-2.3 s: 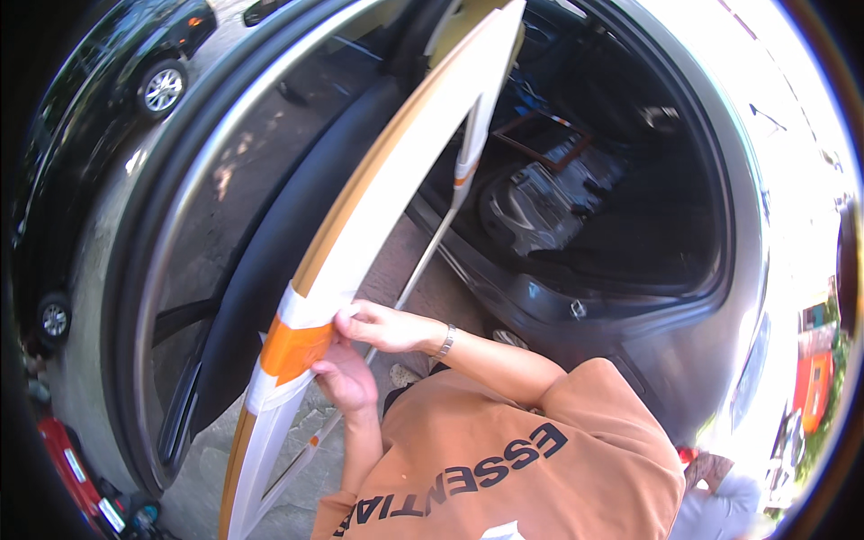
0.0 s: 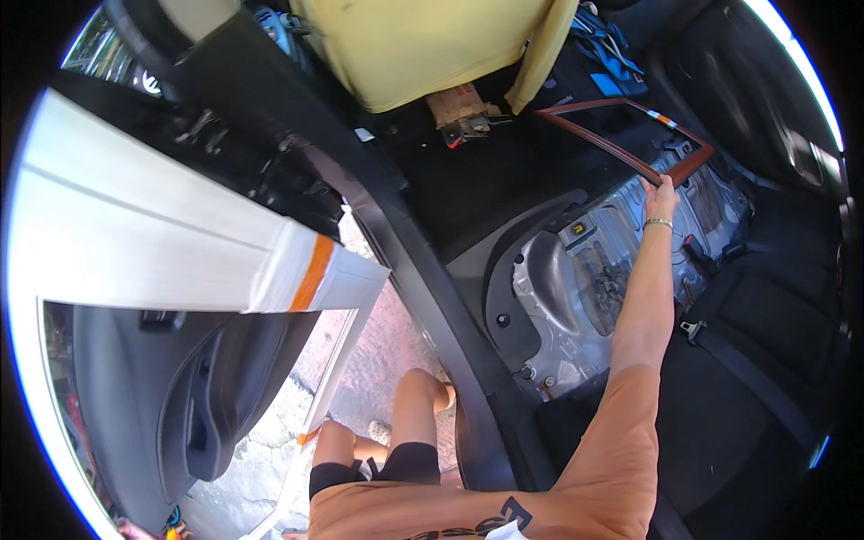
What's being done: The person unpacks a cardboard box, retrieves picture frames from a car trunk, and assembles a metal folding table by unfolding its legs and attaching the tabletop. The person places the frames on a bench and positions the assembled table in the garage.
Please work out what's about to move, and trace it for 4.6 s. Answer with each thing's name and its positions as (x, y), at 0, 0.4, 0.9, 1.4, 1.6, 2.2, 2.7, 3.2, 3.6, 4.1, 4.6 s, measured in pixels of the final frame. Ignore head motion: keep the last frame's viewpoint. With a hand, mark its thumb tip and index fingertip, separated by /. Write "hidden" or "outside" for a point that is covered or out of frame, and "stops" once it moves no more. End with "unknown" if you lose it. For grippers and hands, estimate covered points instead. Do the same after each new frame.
bundle of large gold and white picture frames: (203, 310) (168, 378) (169, 500) outside outside outside outside (172, 524) (151, 514) (126, 491) (102, 456)
small brown wooden picture frame: (628, 138) (628, 144) (617, 170) (550, 212) (510, 236) (359, 326) (268, 532) (258, 529) (250, 520) (162, 480) (97, 420)
right hand: (662, 174)/(662, 178) (693, 175)/(693, 182) (797, 123)/(788, 145) outside/(675, 19) outside unknown

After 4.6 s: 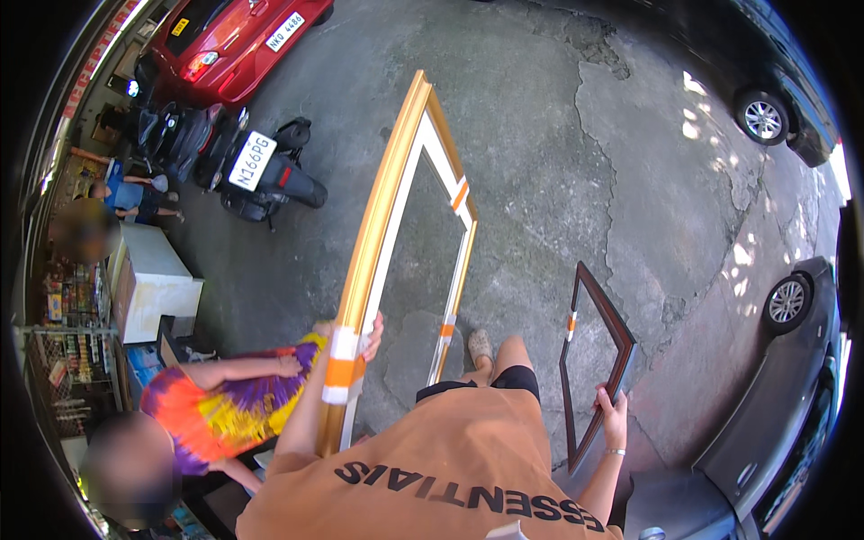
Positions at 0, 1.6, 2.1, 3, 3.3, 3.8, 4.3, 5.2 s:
bundle of large gold and white picture frames: (402, 263) outside outside outside outside outside outside outside
small brown wooden picture frame: (595, 367) outside outside outside outside outside outside outside
left hand: (351, 306)/(378, 326) outside outside outside outside outside outside outside
right hand: (604, 387)/(603, 389) outside outside outside outside outside outside outside

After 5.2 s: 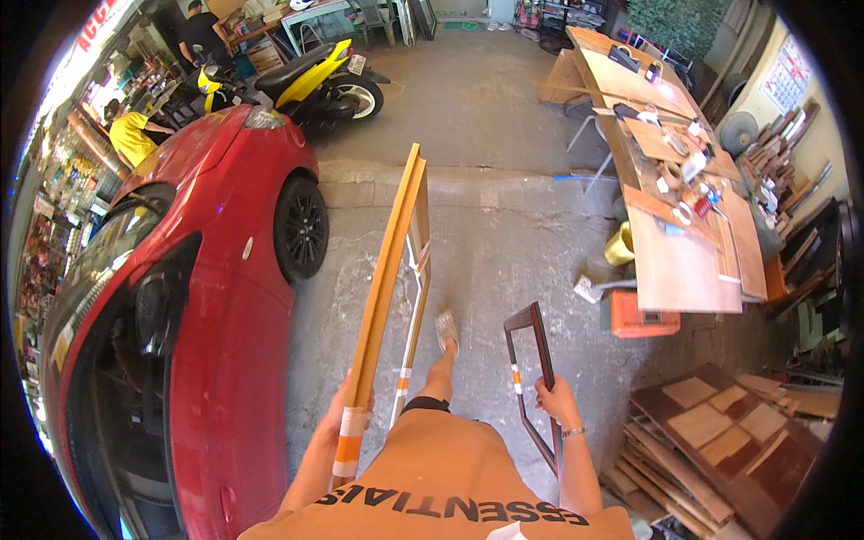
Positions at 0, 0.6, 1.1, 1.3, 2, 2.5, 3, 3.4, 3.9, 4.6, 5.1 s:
bundle of large gold and white picture frames: (391, 297) (412, 113) (425, 48) (429, 32) (433, 2) outside outside outside outside stops
small brown wooden picture frame: (533, 382) (509, 175) (488, 77) (489, 65) (494, 23) (487, 3) outside outside stops
left hand: (350, 371)/(367, 397) (385, 120)/(400, 136) (406, 43)/(417, 50) (414, 25)/(423, 32) outside outside outside outside outside outside outside
right hand: (538, 385)/(538, 389) (516, 175)/(519, 183) (492, 82)/(496, 87) (492, 64)/(496, 69) (497, 22)/(499, 24) (490, 1)/(492, 3) outside outside stops

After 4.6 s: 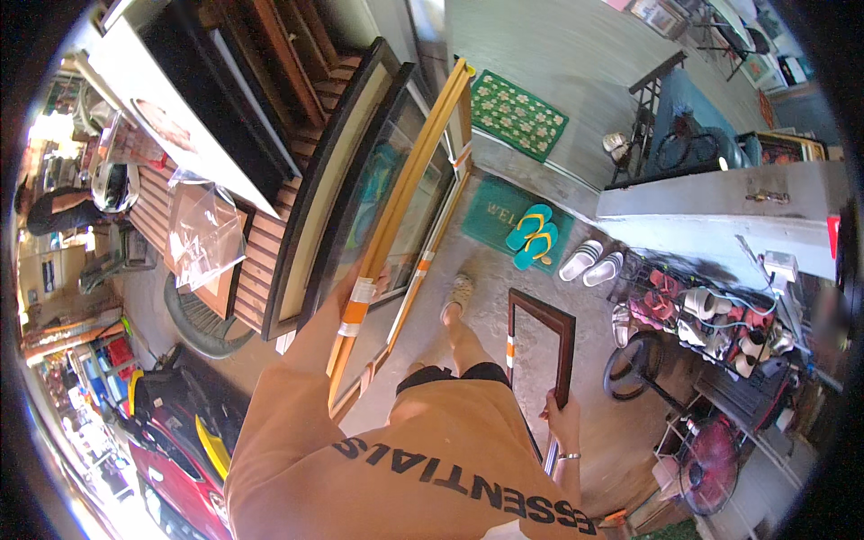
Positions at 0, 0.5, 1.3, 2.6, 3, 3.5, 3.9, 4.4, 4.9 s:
bundle of large gold and white picture frames: (401, 236) (411, 229) (354, 293) (344, 327) stops
small brown wooden picture frame: (540, 371) (541, 345) (521, 342) (172, 468) (183, 431) (179, 316) (196, 272) (192, 281) (195, 291)
left hand: (372, 248)/(378, 276) (369, 236)/(394, 255) (373, 272)/(353, 251) (236, 505)/(229, 484) (231, 465)/(230, 459) (178, 353)/(180, 348) (186, 315)/(194, 314) (184, 291)/(198, 299) (216, 326)/(221, 328)
right hand: (551, 393)/(551, 397) (557, 378)/(562, 376) (560, 355)/(568, 353) (166, 498)/(163, 472) (177, 401)/(187, 396) (241, 307)/(259, 303) (271, 285)/(292, 278) (232, 331)/(249, 334) (242, 472)/(247, 472)

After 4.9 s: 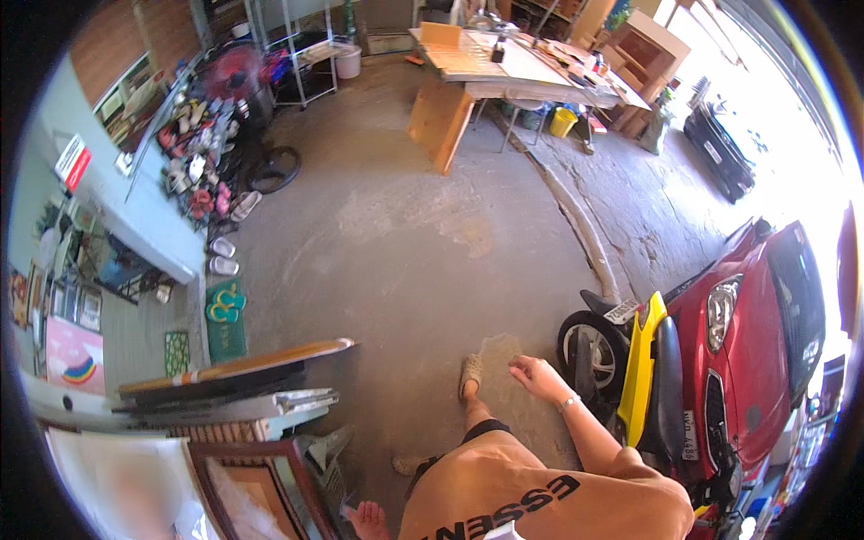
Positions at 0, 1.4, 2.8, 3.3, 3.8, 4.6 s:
left hand: (346, 497)/(365, 495) (506, 139)/(503, 146) (578, 156)/(573, 157) (607, 207)/(603, 206) (584, 289)/(583, 291) (574, 337)/(570, 343)
right hand: (510, 371)/(511, 365) (588, 201)/(589, 207) unknown

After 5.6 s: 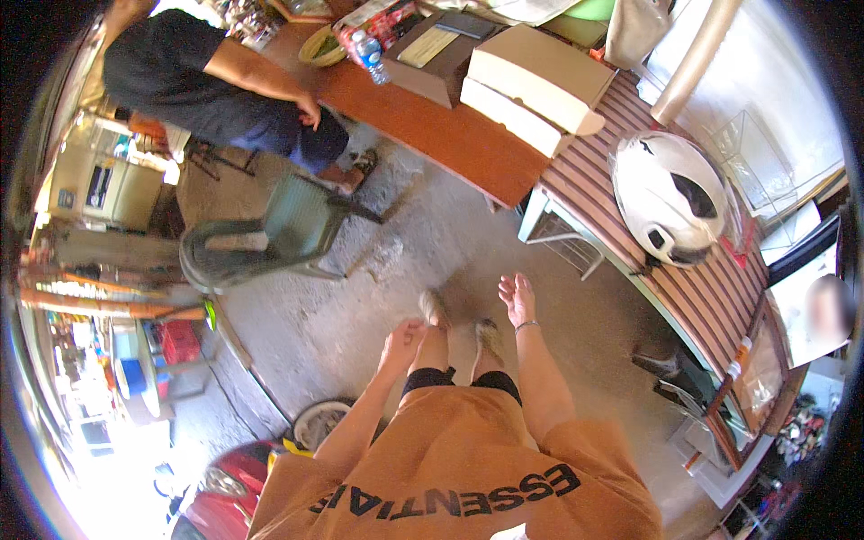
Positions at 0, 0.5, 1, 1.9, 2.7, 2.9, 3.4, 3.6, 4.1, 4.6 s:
black folded metal table: hidden hidden hidden (502, 205) (478, 268) (473, 317) (449, 365) (452, 369) (453, 371) (466, 403)
left hand: (422, 327)/(419, 324) (453, 161)/(457, 142) (441, 154)/(441, 141) (444, 145)/(442, 137) (470, 229)/(463, 222) (456, 263)/(454, 267) (460, 343)/(441, 306) (462, 344)/(456, 326) (459, 323)/(456, 329) (489, 348)/(480, 339)
right hand: (519, 274)/(515, 274) (479, 185)/(486, 189) (472, 167)/(480, 175) (502, 188)/(509, 195) (449, 340)/(456, 345) (431, 391)/(433, 393) (402, 422)/(400, 423) (414, 421)/(414, 429) (437, 343)/(447, 345) (462, 397)/(445, 400)

